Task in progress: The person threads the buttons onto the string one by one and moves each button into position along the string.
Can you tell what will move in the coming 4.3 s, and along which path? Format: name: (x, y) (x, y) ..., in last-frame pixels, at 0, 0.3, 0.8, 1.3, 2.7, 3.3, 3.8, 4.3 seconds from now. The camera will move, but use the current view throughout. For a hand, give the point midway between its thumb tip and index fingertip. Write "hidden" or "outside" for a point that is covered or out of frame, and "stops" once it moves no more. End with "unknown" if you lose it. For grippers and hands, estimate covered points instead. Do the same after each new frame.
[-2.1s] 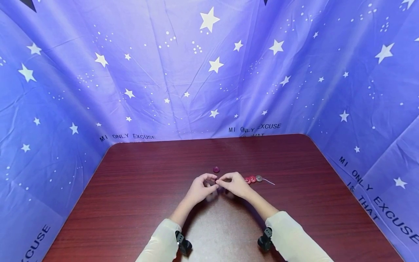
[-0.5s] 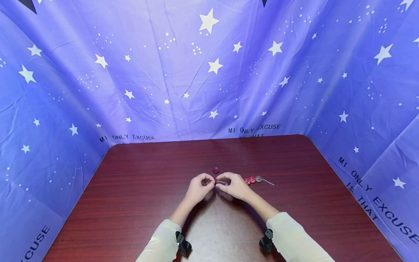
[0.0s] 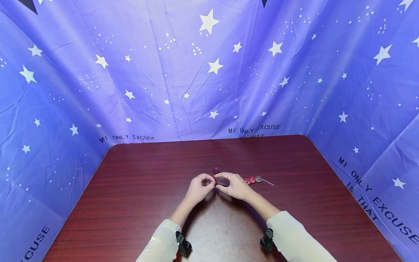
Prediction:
white string with threaded buttons: (250, 180) (250, 180) (251, 180) (252, 179) (239, 181) stops
dark purple button: (216, 183) (216, 183) (217, 183) (221, 183) (231, 183) (234, 183) stops
right hand: (218, 183) (218, 184) (220, 185) (223, 184) (234, 183) (237, 184) stops

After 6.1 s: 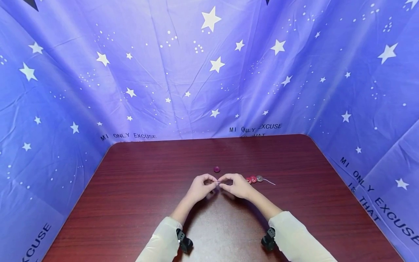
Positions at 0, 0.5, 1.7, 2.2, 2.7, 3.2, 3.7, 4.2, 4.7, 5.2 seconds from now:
dark purple button: (217, 169) (217, 169) (217, 169) (217, 169) (217, 169) (217, 171) (216, 171) (214, 174) (212, 177) (212, 180)
left hand: (220, 184) (220, 185) (219, 173) (220, 169) (222, 170) (221, 173) (219, 173) (218, 175) (215, 179) (215, 182)

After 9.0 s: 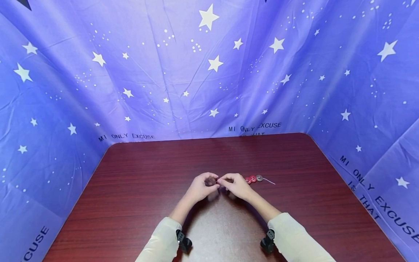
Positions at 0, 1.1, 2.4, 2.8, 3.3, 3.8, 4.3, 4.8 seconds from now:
white string with threaded buttons: (250, 179) (251, 179) (251, 179) (253, 179) (240, 181) stops
dark purple button: (217, 181) (219, 181) (221, 182) (226, 182) (230, 182) (232, 183) stops
left hand: (221, 183) (222, 183) (217, 182) (216, 183) (215, 185) stops
right hand: (221, 183) (223, 182) (223, 183) (227, 183) (232, 183) (235, 184) stops

